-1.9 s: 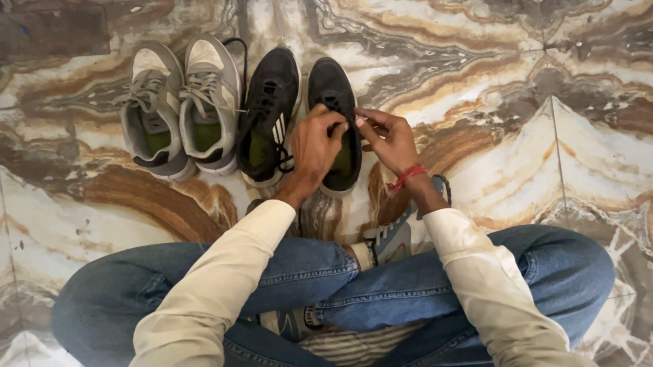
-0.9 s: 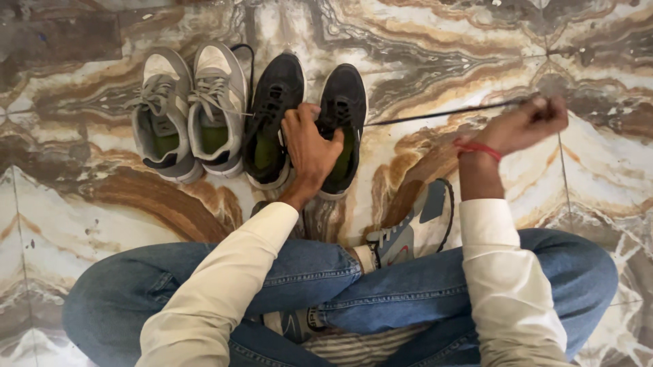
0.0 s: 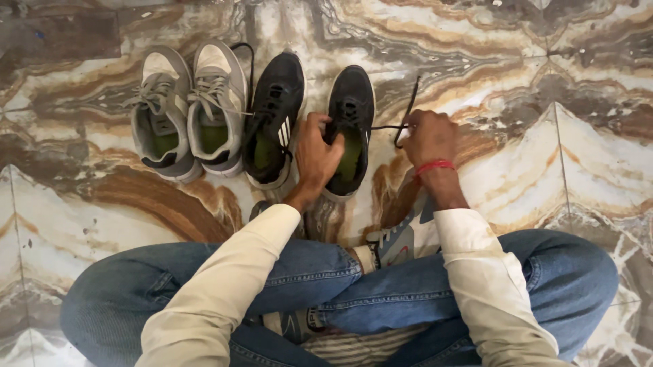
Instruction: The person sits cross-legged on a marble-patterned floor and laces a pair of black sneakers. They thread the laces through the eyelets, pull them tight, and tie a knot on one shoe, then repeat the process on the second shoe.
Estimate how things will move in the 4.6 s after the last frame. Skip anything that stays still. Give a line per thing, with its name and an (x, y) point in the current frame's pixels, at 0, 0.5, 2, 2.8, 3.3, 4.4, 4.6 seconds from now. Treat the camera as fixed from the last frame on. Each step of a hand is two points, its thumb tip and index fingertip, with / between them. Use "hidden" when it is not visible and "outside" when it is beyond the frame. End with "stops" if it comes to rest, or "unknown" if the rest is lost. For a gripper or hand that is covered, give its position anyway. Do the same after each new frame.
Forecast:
black shoelace: (388, 127) (385, 129) (389, 125) (409, 120) (384, 116) (350, 117) (360, 119)
left hand: (341, 132)/(327, 117) (308, 108)/(307, 99) (332, 122)/(330, 112) (341, 130)/(338, 127) stops
right hand: (407, 132)/(408, 120) (387, 132)/(385, 124) (402, 128)/(402, 130) (471, 82)/(476, 64) (400, 101)/(387, 78) (370, 127)/(362, 94) (367, 134)/(356, 101)

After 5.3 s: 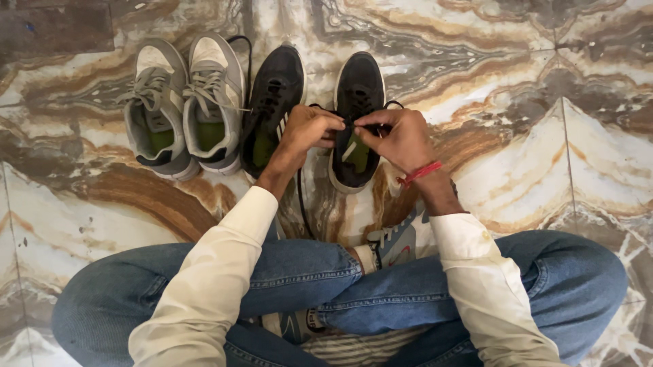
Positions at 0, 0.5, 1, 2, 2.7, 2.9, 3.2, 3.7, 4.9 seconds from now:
black sneaker: (358, 121) (357, 120) (358, 121) (358, 117) (368, 122) (367, 123) (366, 120) (372, 121) (351, 130)
black shoelace: (359, 114) (357, 113) (357, 110) (349, 107) (333, 127) (337, 124) (333, 115) (341, 131) (339, 149)
left hand: (339, 123)/(341, 120) (340, 122)/(342, 120) (335, 123)/(342, 117) (326, 121)/(326, 122) (304, 181)/(309, 165) (345, 157)/(338, 116) (352, 147)/(344, 127) (322, 178)/(325, 174) (337, 153)/(331, 142)
right hand: (358, 131)/(360, 122) (356, 128)/(359, 119) (353, 128)/(358, 121) (376, 131)/(401, 89) (386, 125)/(405, 105) (381, 119)/(403, 108) (381, 121)/(394, 116) (399, 118)/(405, 111) (372, 123)/(378, 116)

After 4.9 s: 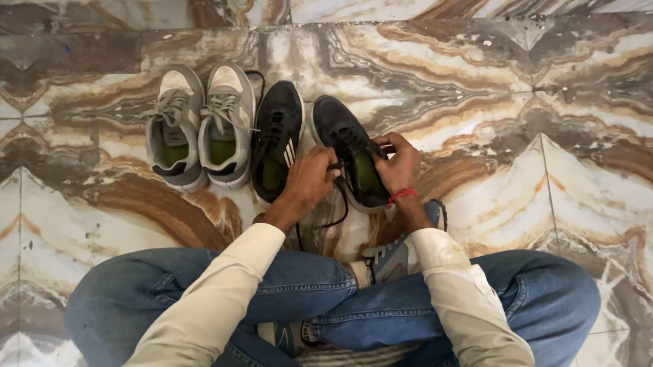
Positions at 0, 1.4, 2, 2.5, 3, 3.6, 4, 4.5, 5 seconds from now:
black shoelace: (340, 168) (294, 132) (342, 128) (341, 131) (342, 133) (343, 132) (352, 139) (370, 143) (365, 153)
left hand: (338, 171)/(333, 161) (98, 28)/(143, 52) (359, 150)/(355, 143) (358, 155)/(355, 153) (356, 154)/(351, 151) (354, 152)/(351, 150) (351, 151)/(350, 143) (325, 156)/(313, 120) (327, 155)/(309, 119)
right hand: (370, 147)/(375, 141) (368, 145)/(376, 140) (371, 149)/(370, 140) (372, 152)/(368, 141) (367, 156)/(363, 144) (365, 153)/(358, 145) (365, 150)/(362, 149) (419, 143)/(413, 141) (396, 139)/(399, 117)

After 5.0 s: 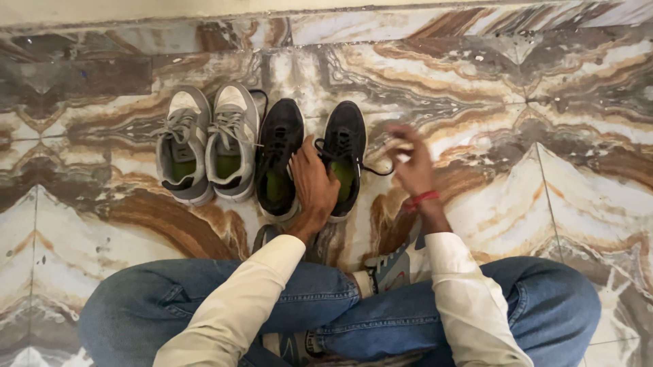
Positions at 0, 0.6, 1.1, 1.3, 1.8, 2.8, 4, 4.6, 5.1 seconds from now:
black shoelace: (365, 166) (374, 167) (366, 162) (368, 164) (396, 149) (354, 150) (335, 162) stops
left hand: (328, 169)/(310, 134) (327, 169)/(317, 138) (328, 171)/(323, 143) (329, 171)/(322, 142) (334, 173)/(321, 154) (333, 173)/(325, 163) stops
right hand: (394, 152)/(396, 131) (399, 178)/(399, 167) (372, 168)/(373, 160) (382, 169)/(383, 162) (447, 134)/(454, 121) (359, 145)/(353, 131) (340, 168)/(338, 160) stops

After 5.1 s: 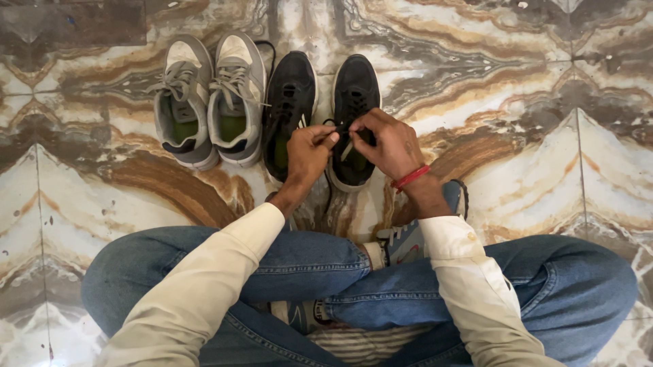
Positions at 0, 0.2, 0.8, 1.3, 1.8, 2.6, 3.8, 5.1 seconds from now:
black sneaker: (356, 122) (356, 122) (355, 122) (355, 122) (357, 122) (357, 122) (357, 122) (367, 115)
left hand: (337, 134)/(335, 126) (337, 133)/(335, 126) (338, 133)/(338, 125) (342, 135)/(336, 125) (337, 134)/(335, 128) (338, 135)/(336, 129) (328, 139)/(327, 132) (353, 148)/(347, 142)
right hand: (354, 137)/(355, 128) (352, 138)/(354, 129) (350, 139)/(353, 131) (348, 137)/(352, 130) (352, 141)/(356, 130) (350, 139)/(355, 130) (376, 134)/(393, 93) (387, 121)/(396, 118)

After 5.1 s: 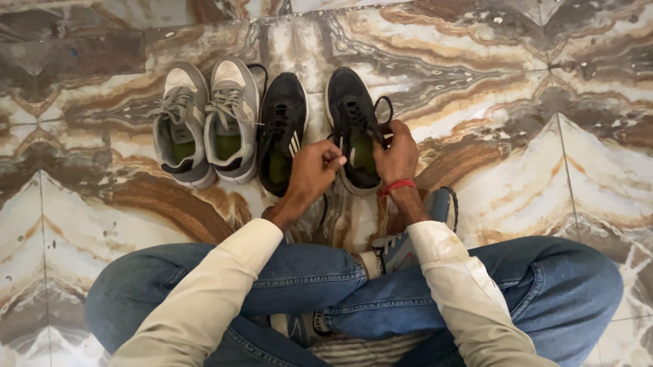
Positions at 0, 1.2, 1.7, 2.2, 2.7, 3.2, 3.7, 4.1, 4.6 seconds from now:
black shoelace: (345, 128) (335, 151) (335, 157) (323, 143) (308, 124) (315, 133) (323, 139) (315, 134) (318, 120)
left hand: (342, 161)/(336, 156) (324, 152)/(326, 128) (334, 157)/(330, 142) (317, 125)/(316, 126) (234, 53)/(254, 64) (289, 125)/(307, 109) (311, 144)/(320, 134) (305, 99)/(314, 93) (315, 118)/(329, 85)
right hand: (373, 134)/(382, 131) (369, 129)/(379, 125) (366, 137)/(369, 128) (368, 140)/(368, 126) (367, 139)/(366, 126) (361, 140)/(367, 124) (362, 142)/(366, 125) (359, 138)/(364, 124) (361, 136)/(365, 126)

